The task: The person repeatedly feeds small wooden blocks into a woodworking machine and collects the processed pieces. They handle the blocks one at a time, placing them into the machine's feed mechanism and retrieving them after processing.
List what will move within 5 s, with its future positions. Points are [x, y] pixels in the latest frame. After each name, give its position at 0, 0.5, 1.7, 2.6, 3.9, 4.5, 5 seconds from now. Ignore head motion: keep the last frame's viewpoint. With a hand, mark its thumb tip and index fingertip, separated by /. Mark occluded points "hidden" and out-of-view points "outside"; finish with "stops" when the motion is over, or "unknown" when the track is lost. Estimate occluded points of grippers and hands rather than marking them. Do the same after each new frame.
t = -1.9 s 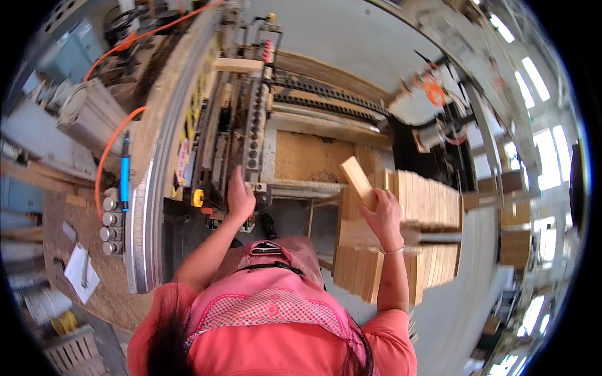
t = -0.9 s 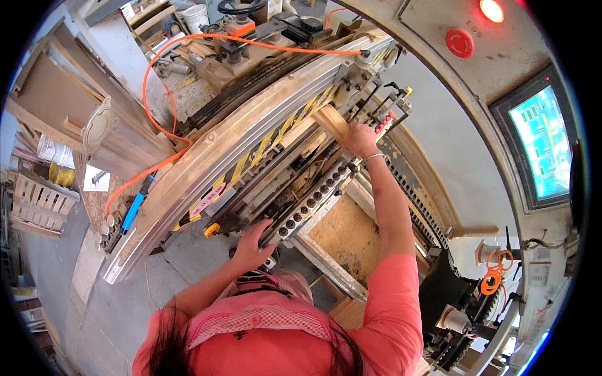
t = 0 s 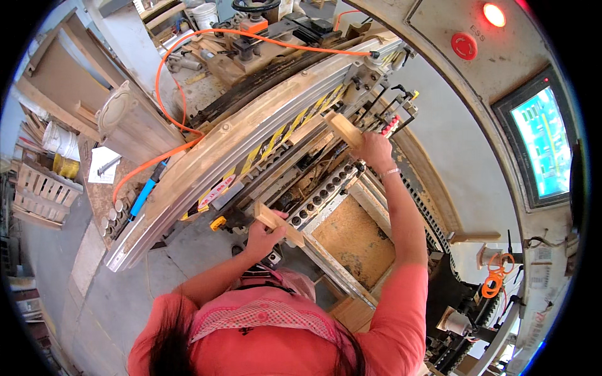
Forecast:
small wooden block: [278, 225] [277, 227] [278, 227] [279, 228] [281, 228] [216, 257] [166, 203]
small wooden block: [347, 132] [340, 126] [339, 123] [337, 122] [338, 121] [342, 121] hidden
left hand: [284, 228]/[283, 216] [280, 234]/[279, 222] [283, 235]/[281, 222] [284, 236]/[280, 222] [291, 238]/[288, 226] [220, 256]/[220, 243] [163, 202]/[164, 198]
right hand: [355, 151]/[364, 144] [343, 142]/[353, 135] [344, 138]/[354, 132] [337, 134]/[348, 129] [339, 132]/[350, 128] [342, 131]/[354, 123] [335, 186]/[342, 174]

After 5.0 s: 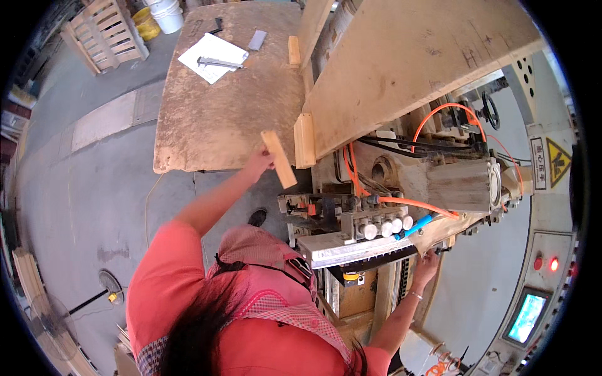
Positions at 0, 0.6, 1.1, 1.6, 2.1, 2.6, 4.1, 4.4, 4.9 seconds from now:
small wooden block: [278, 159] [306, 139] stops
small wooden block: hidden hidden [451, 236] [453, 223] [449, 211] [449, 211] [449, 209] [449, 209] [452, 231]
left hand: [274, 154]/[276, 150] [302, 135]/[300, 127] [291, 147]/[295, 138] [354, 263]/[361, 253] [357, 263]/[366, 253] [358, 263]/[365, 253] [358, 264]/[366, 254] [360, 265]/[365, 254] [309, 225]/[310, 219]
right hand: [420, 252]/[429, 247] [378, 297]/[385, 295] [390, 291]/[396, 290] [438, 239]/[445, 238] [438, 219]/[444, 219] [439, 219]/[446, 222] [441, 217]/[446, 218] [441, 215]/[448, 217] [432, 244]/[441, 242]

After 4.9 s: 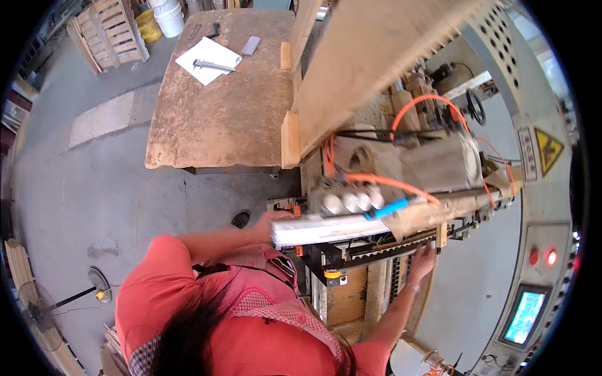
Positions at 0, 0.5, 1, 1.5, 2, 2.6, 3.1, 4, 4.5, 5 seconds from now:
left hand: [292, 224]/[294, 218] [277, 168]/[279, 168] [283, 139]/[286, 138] [288, 136]/[290, 132] [289, 134]/[292, 132] [290, 130]/[289, 127] [293, 130]/[291, 128] [294, 132]/[293, 125] [303, 146]/[295, 142] [302, 153]/[289, 139]
right hand: [421, 248]/[430, 246] [357, 302]/[365, 297] [360, 284]/[378, 287] [364, 287]/[382, 291] [363, 288]/[382, 291] [363, 291]/[382, 293] [362, 291]/[380, 292] [357, 287]/[375, 289] [349, 279]/[366, 284] [340, 277]/[357, 281]

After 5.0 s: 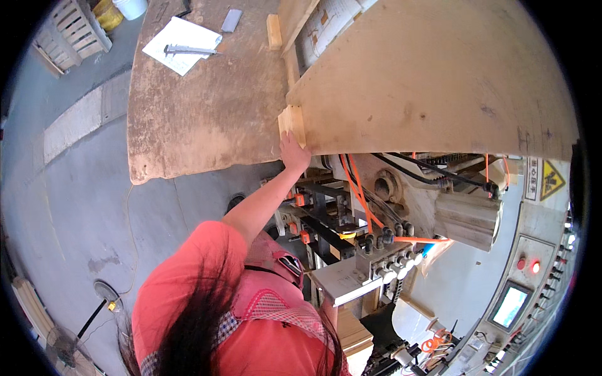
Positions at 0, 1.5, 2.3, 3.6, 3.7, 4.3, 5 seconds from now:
small wooden block: hidden hidden [451, 218] [451, 218] [451, 218] [401, 266] [386, 265]
small wooden block: hidden hidden outside [434, 195] [434, 197] [395, 258] [434, 212]
left hand: [305, 146]/[289, 131] [265, 144]/[265, 136] [281, 221]/[285, 219] [358, 262]/[362, 254] [363, 262]/[367, 254] [387, 261]/[388, 255] [375, 246]/[374, 244]
right hand: [352, 265]/[367, 268] [306, 305]/[315, 301] outside [430, 207]/[435, 206] [430, 208]/[435, 207] [383, 274]/[391, 268] [427, 225]/[432, 225]

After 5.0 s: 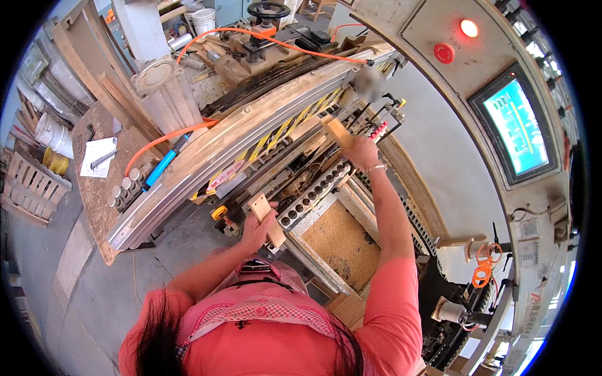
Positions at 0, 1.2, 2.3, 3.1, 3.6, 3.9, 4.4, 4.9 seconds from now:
small wooden block: [267, 220] [275, 221] [274, 219] [275, 218] [267, 223] [227, 247] [167, 208] [173, 185]
small wooden block: [340, 134] [335, 123] [332, 120] [333, 119] [333, 118] [336, 120] [348, 130] hidden
left hand: [271, 211]/[277, 210] [270, 225]/[270, 223] [272, 226]/[272, 224] [272, 225]/[273, 220] [272, 222]/[272, 217] [231, 241]/[235, 239] [170, 208]/[168, 200] [176, 186]/[175, 183]
right hand: [344, 152]/[354, 148] [337, 137]/[350, 132] [334, 131]/[345, 128] [331, 129]/[343, 125] [332, 126]/[345, 125] [333, 126]/[345, 125] [338, 155]/[346, 141] [343, 261]/[349, 253]

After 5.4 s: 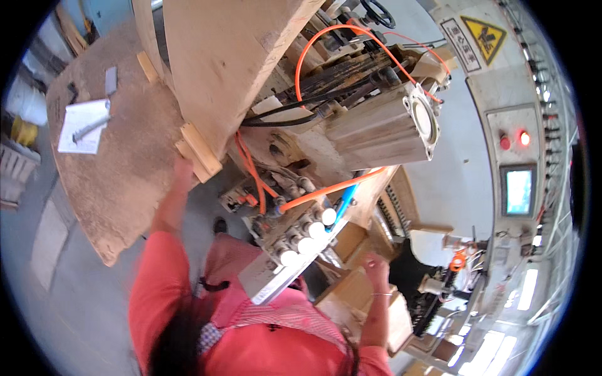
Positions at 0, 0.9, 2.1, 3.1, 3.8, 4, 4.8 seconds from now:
small wooden block: hidden [389, 131] [375, 125] [372, 122] [372, 123] [372, 122] [399, 142]
left hand: [184, 159]/[182, 152] [320, 232]/[319, 219] [320, 233]/[318, 220] [320, 231]/[319, 220] [319, 233]/[318, 221] [320, 232]/[320, 220] [316, 224]/[315, 210]
right hand: [362, 263]/[367, 256] [389, 147]/[396, 141] [373, 137]/[382, 135] [372, 135]/[378, 131] [372, 135]/[378, 131] [374, 134]/[378, 130] [384, 155]/[395, 153]

